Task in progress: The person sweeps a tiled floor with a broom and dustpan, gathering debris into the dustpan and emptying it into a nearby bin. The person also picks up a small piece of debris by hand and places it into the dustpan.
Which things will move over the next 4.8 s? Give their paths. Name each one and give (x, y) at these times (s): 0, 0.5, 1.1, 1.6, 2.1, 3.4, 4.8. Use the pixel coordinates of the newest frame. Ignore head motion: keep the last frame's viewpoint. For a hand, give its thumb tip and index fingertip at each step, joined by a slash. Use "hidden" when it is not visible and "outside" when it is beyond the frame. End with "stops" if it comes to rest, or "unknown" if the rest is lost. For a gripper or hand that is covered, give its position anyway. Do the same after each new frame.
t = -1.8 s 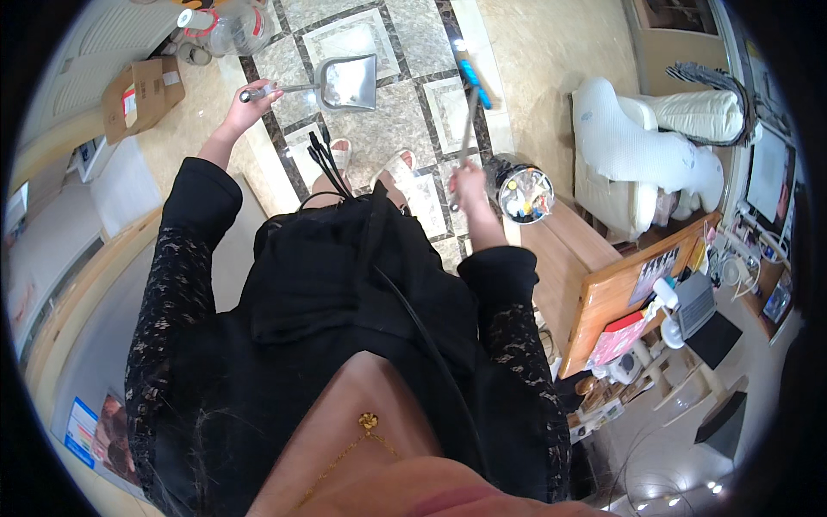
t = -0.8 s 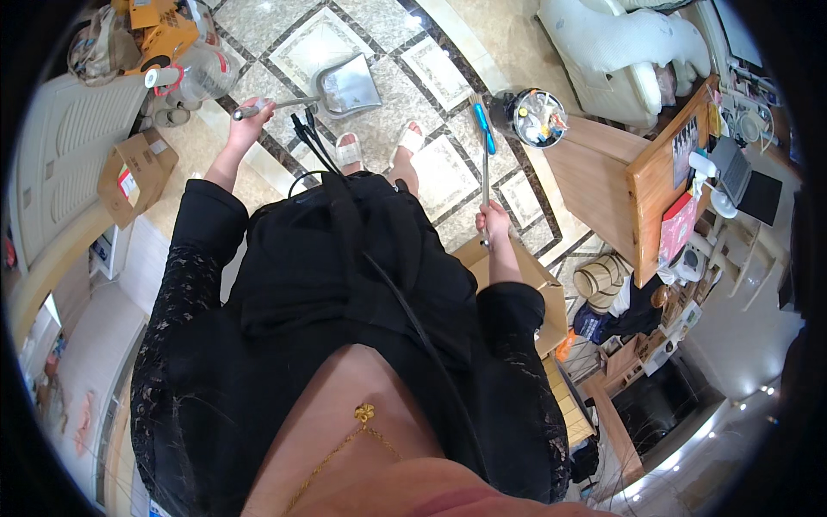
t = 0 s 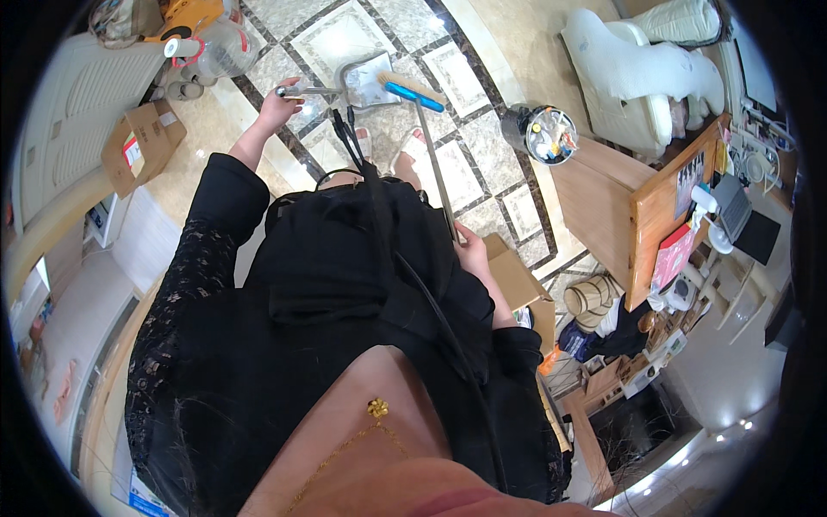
broom with blue head and metal handle: (419, 109) (423, 98) (428, 79) (529, 56) (439, 55) (452, 53) (434, 89)
left hand: (299, 97)/(302, 83) (296, 79)/(308, 93) (294, 84)/(308, 89) (295, 86)/(306, 89) (293, 87)/(305, 90) (289, 88)/(305, 92) (294, 94)/(310, 96)
right hand: (450, 242)/(455, 222) (473, 229)/(472, 209) (491, 192)/(487, 176) (575, 177)/(576, 162) (550, 178)/(550, 181) (475, 131)/(475, 119) (488, 169)/(486, 172)

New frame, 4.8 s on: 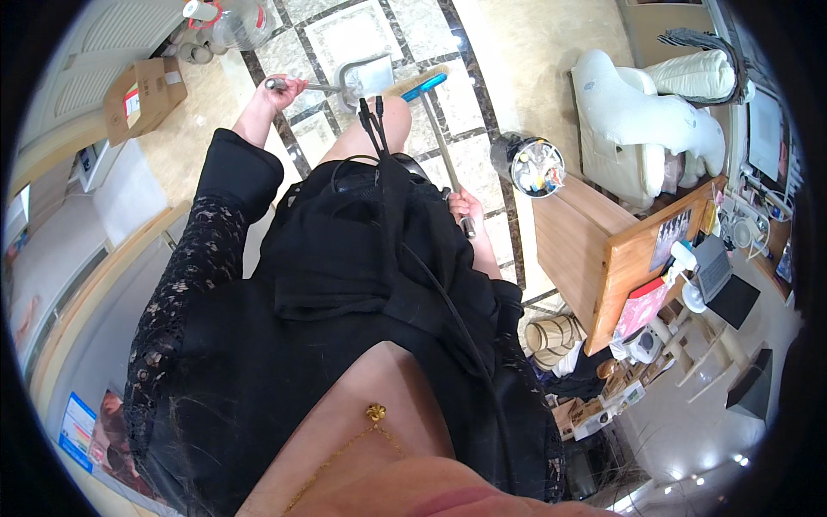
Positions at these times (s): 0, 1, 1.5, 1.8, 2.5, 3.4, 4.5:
broom with blue head and metal handle: (425, 98) (485, 146) (462, 247) (452, 263) (465, 286) (490, 306) (530, 327)
long-handled metal dustpan: (363, 81) (380, 87) (428, 89) (527, 168) (587, 290) (587, 295) (589, 281)
left hand: (289, 78)/(305, 84) (304, 76)/(311, 79) (305, 68)/(315, 80) (389, 115)/(388, 121) (505, 299)/(519, 272) (518, 296)/(526, 279) (509, 270)/(515, 257)
right hand: (463, 187)/(460, 190) (470, 282)/(480, 267) (427, 327)/(433, 319) (402, 337)/(409, 329) (412, 336)/(418, 327) (424, 368)/(434, 357) (502, 392)/(504, 378)

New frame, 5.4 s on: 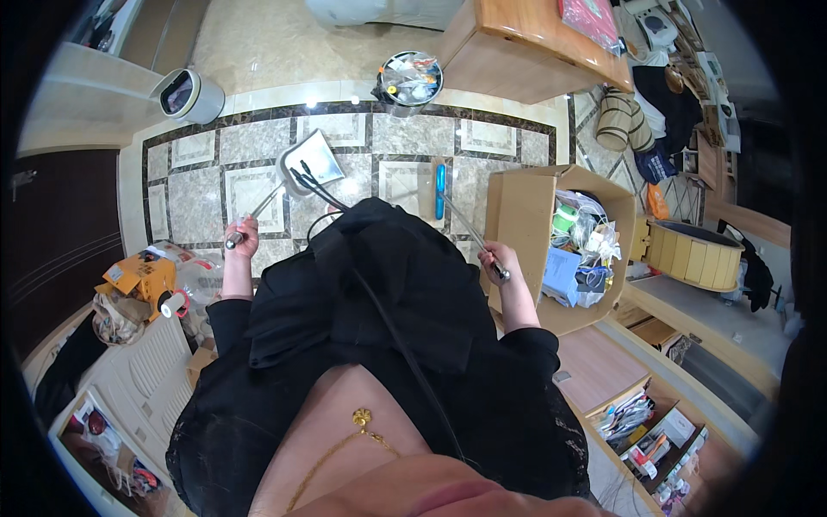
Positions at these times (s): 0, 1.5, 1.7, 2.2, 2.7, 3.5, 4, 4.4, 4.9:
broom with blue head and metal handle: (443, 198) (423, 139) (364, 151) (377, 151) (433, 182) (473, 157) (489, 156) stops
long-handled metal dustpan: (308, 165) (325, 158) (316, 161) (301, 165) (285, 146) (428, 22) (467, 20) (465, 29) (441, 29)
left hand: (240, 217)/(246, 214) (274, 192)/(276, 189) (277, 181)/(281, 179) (268, 189)/(273, 184) (235, 186)/(237, 182) (335, 97)/(339, 100) (438, 110)/(420, 92) (440, 114)/(425, 97) (331, 97)/(344, 99)
right hand: (488, 244)/(489, 248) (426, 200)/(424, 199) (405, 203)/(404, 201) (467, 232)/(465, 221) (486, 255)/(486, 250) (514, 233)/(511, 228) (520, 227)/(518, 225) stops

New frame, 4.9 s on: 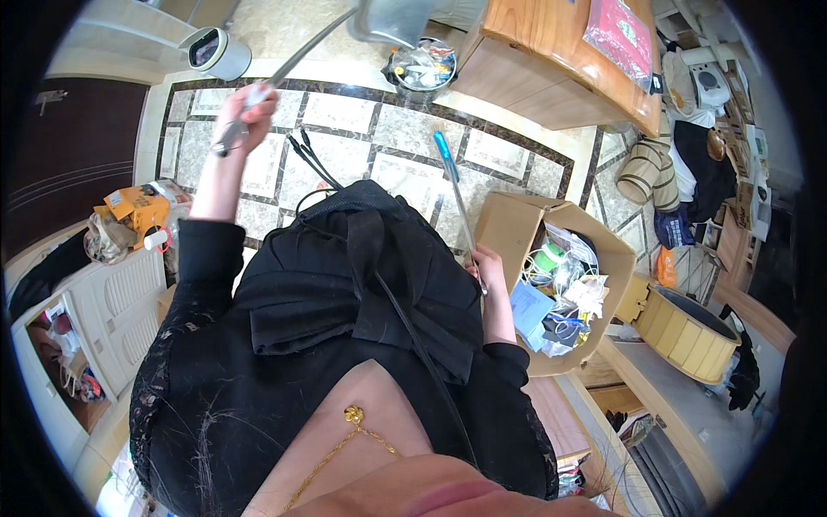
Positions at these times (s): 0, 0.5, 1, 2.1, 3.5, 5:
broom with blue head and metal handle: (450, 168) (389, 159) (319, 131) outside outside outside
long-handled metal dustpan: (388, 21) (264, 112) (222, 177) (215, 49) outside outside
left hand: (260, 87)/(270, 89) (195, 166)/(202, 162) (197, 205)/(200, 197) (173, 102)/(170, 101) outside (208, 8)/outside
right hand: (472, 251)/(469, 247) (449, 232)/(452, 236) (393, 179)/(402, 175) outside outside outside

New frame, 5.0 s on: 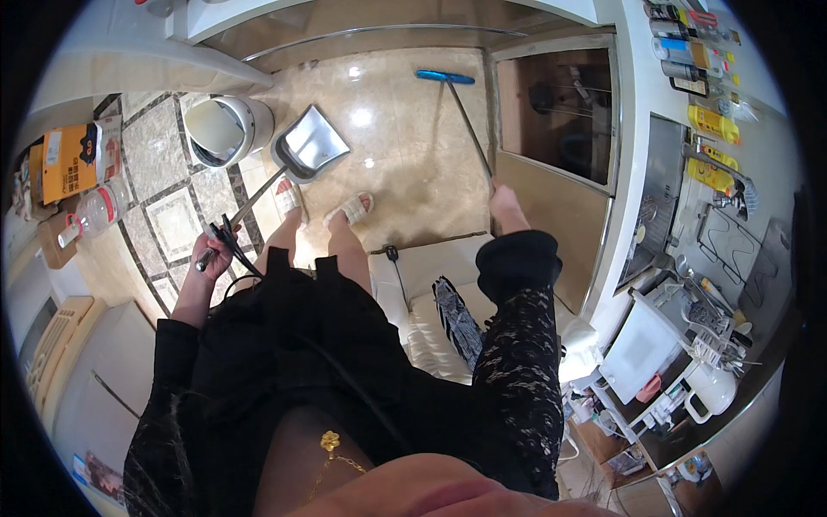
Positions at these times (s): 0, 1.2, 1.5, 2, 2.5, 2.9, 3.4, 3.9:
broom with blue head and metal handle: (451, 88) (368, 192) (341, 169) (429, 101) (295, 161) (402, 90) (320, 137) (425, 105)
long-handled metal dustpan: (308, 143) (297, 165) (290, 167) (274, 168) (257, 169) (263, 175) (255, 208) (237, 213)
left hand: (218, 225)/(237, 223) (240, 195)/(241, 199) (240, 197)/(243, 199) (222, 214)/(223, 217) (226, 212)/(224, 215) (223, 233)/(225, 234) (222, 269)/(225, 269) (222, 276)/(221, 277)
right hand: (492, 195)/(492, 179) (375, 293)/(379, 278) (411, 306)/(412, 288) (416, 167)/(423, 158) (380, 302)/(382, 282) (426, 178)/(435, 164) (382, 243)/(386, 218) (436, 159)/(439, 157)

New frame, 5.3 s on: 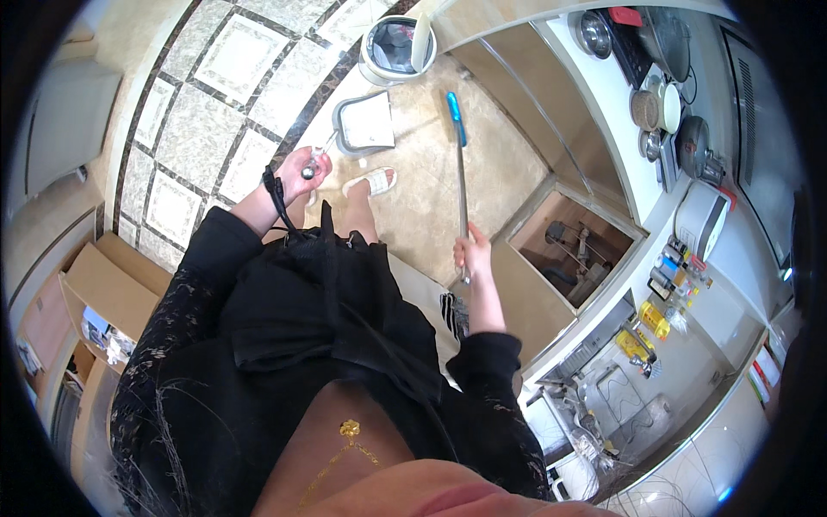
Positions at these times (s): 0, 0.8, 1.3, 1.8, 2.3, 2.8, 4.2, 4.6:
broom with blue head and metal handle: (459, 132) (434, 138) (450, 110) (356, 152) (333, 157) (217, 107) (216, 98) (196, 103)
long-handled metal dustpan: (363, 124) (341, 126) (357, 125) (339, 121) (271, 117) (202, 117) (132, 311) (199, 359)
left hand: (316, 149)/(321, 152) (275, 159)/(278, 160) (271, 153)/(274, 156) (270, 151)/(276, 153) (213, 184)/(234, 181) (184, 197)/(183, 203) (239, 355)/(227, 341) (301, 367)/(292, 358)
right hand: (458, 241)/(470, 224) (451, 256)/(459, 238) (416, 197)/(422, 181) (411, 293)/(412, 267) (419, 323)/(427, 294) (445, 315)/(438, 268) (353, 11)/(338, 16) outside

